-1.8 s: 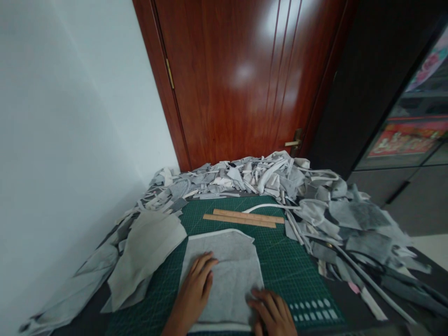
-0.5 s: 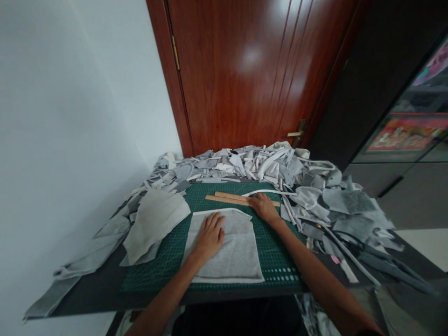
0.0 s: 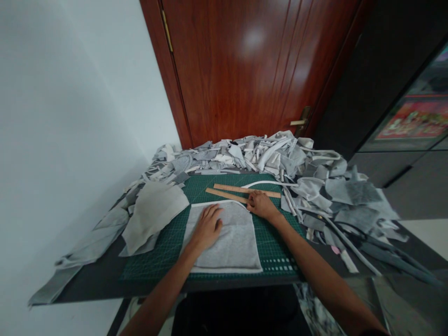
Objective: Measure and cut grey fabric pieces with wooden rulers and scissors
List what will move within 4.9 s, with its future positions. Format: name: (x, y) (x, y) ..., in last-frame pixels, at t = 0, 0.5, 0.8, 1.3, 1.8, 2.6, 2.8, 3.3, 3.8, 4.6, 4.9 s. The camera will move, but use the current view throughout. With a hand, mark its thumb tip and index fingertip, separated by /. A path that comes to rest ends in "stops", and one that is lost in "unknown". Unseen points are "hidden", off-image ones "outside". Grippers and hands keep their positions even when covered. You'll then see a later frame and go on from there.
wooden ruler: (238, 199) (230, 192) (227, 223) (225, 224) (220, 213) (228, 205) (226, 204) (224, 205) (225, 204) stops
left hand: (218, 220)/(224, 210) (197, 208)/(202, 205) (221, 230)/(228, 232) (229, 250)/(244, 246) (229, 252)/(244, 248) (232, 249)/(248, 249) (232, 252)/(248, 250) (210, 210)/(215, 207) (210, 210)/(217, 208) (215, 219)/(224, 214) (216, 220)/(224, 215)
right hand: (248, 203)/(249, 201) (246, 205)/(242, 198) (236, 226)/(229, 219) (235, 229)/(224, 223) (232, 214)/(223, 211) (238, 206)/(229, 202) (236, 205)/(228, 202) (244, 207)/(244, 202) (242, 206)/(239, 202) (223, 206)/(217, 205) (222, 203)/(216, 202)

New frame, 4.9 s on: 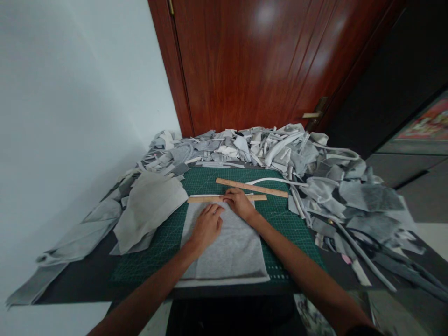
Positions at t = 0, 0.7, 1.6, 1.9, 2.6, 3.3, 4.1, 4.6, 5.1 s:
left hand: (217, 218)/(225, 213) (217, 216)/(223, 205) (217, 214)/(223, 204) (218, 214)/(222, 203) (219, 194)/(227, 192) (219, 194)/(227, 193) (218, 194)/(226, 192) (220, 195)/(229, 194) (219, 194)/(228, 195)
right hand: (223, 199)/(217, 198) (228, 196)/(222, 196) (227, 194)/(224, 192) (228, 194)/(226, 191) (232, 194)/(226, 192) (238, 194)/(235, 191) (238, 193)/(236, 191) (249, 197)/(247, 192) (344, 257)/(341, 255)

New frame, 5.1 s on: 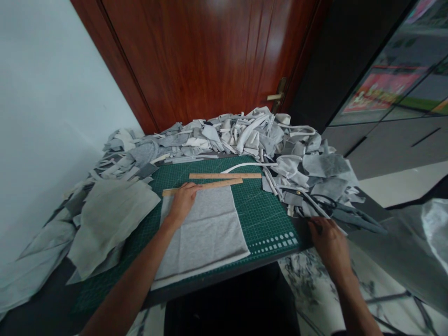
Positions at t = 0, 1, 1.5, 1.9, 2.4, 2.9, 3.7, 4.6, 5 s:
pink tailor's chalk: hidden hidden hidden hidden hidden (209, 195) (217, 193) (215, 187) (205, 188)
right hand: (311, 222)/(309, 221) (320, 220)/(320, 217) (319, 224)/(318, 219) (316, 222)/(314, 221) (306, 224)/(304, 223) (207, 198)/(206, 201) (213, 194)/(214, 198) (211, 190)/(213, 189) (205, 188)/(204, 190)

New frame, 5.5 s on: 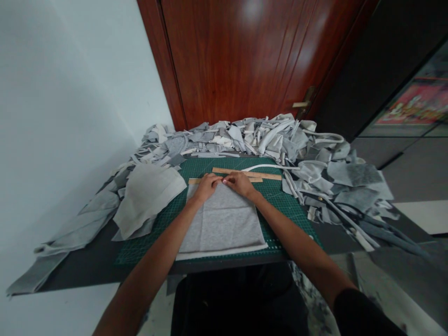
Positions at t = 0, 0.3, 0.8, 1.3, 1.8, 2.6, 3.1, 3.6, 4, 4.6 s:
pink tailor's chalk: (225, 181) (225, 181) (235, 180) (252, 180) (227, 176) (212, 183) (210, 181) (232, 181) (239, 181) (221, 182)
left hand: (218, 181)/(224, 180) (216, 182)/(224, 182) (215, 183)/(226, 182) (214, 183)/(225, 182) (215, 182)/(221, 176) (203, 182)/(209, 182) (203, 182)/(210, 183) (202, 183)/(210, 181) (202, 183)/(211, 181) (199, 182)/(207, 180)
right hand: (223, 182)/(222, 183) (223, 181)/(222, 182) (235, 181)/(234, 182) (253, 181)/(252, 181) (226, 178)/(225, 179) (211, 183)/(211, 185) (210, 182)/(208, 183) (231, 181)/(230, 183) (237, 181)/(236, 182) (219, 182)/(219, 184)

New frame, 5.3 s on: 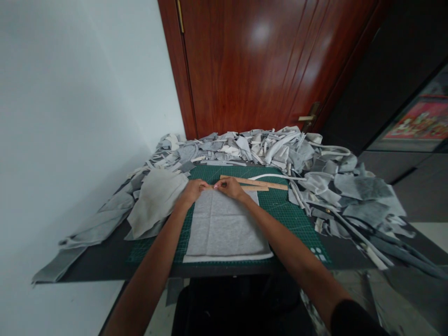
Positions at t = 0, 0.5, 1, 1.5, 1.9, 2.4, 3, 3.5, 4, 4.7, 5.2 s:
pink tailor's chalk: (216, 187) (207, 187) (232, 188) (237, 184) (222, 180) (212, 188) (204, 188) (195, 189) (246, 172) hidden hidden
left hand: (203, 188)/(209, 187) (202, 189)/(209, 188) (201, 189)/(209, 188) (227, 194)/(228, 192) (240, 200)/(236, 190) (239, 202)/(235, 193) (238, 204)/(236, 193) (239, 206)/(237, 190) (237, 199)/(236, 189) (221, 189)/(226, 188) (221, 189)/(228, 189)
right hand: (215, 187)/(214, 189) (207, 189)/(205, 189) (231, 189)/(229, 190) (235, 184)/(235, 186) (221, 182)/(221, 183) (214, 190)/(212, 191) (205, 190)/(204, 191) (195, 189)/(193, 190) (245, 171)/(245, 173) (250, 188)/(248, 187) (249, 187)/(247, 187)

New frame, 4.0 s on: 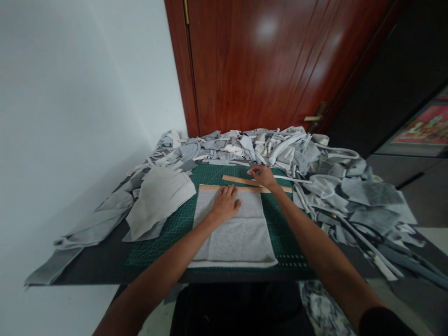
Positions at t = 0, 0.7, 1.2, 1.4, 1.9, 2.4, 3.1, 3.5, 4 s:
black-handled scissors: (345, 221) (345, 221) (345, 221) (345, 221) (345, 221) (345, 221) (346, 220) (348, 223) (364, 213)
left hand: (240, 201)/(239, 190) (223, 189)/(229, 188) (224, 190)/(231, 189) (224, 189)/(231, 189) (222, 190)/(232, 189) (221, 190)/(233, 186) stops
right hand: (249, 171)/(248, 173) (254, 189)/(251, 188) (253, 188)/(250, 188) (252, 188)/(250, 187) (282, 178)/(276, 178) (286, 183)/(281, 179) (357, 230)/(355, 230) (357, 237)/(350, 232) (379, 226)/(370, 218)

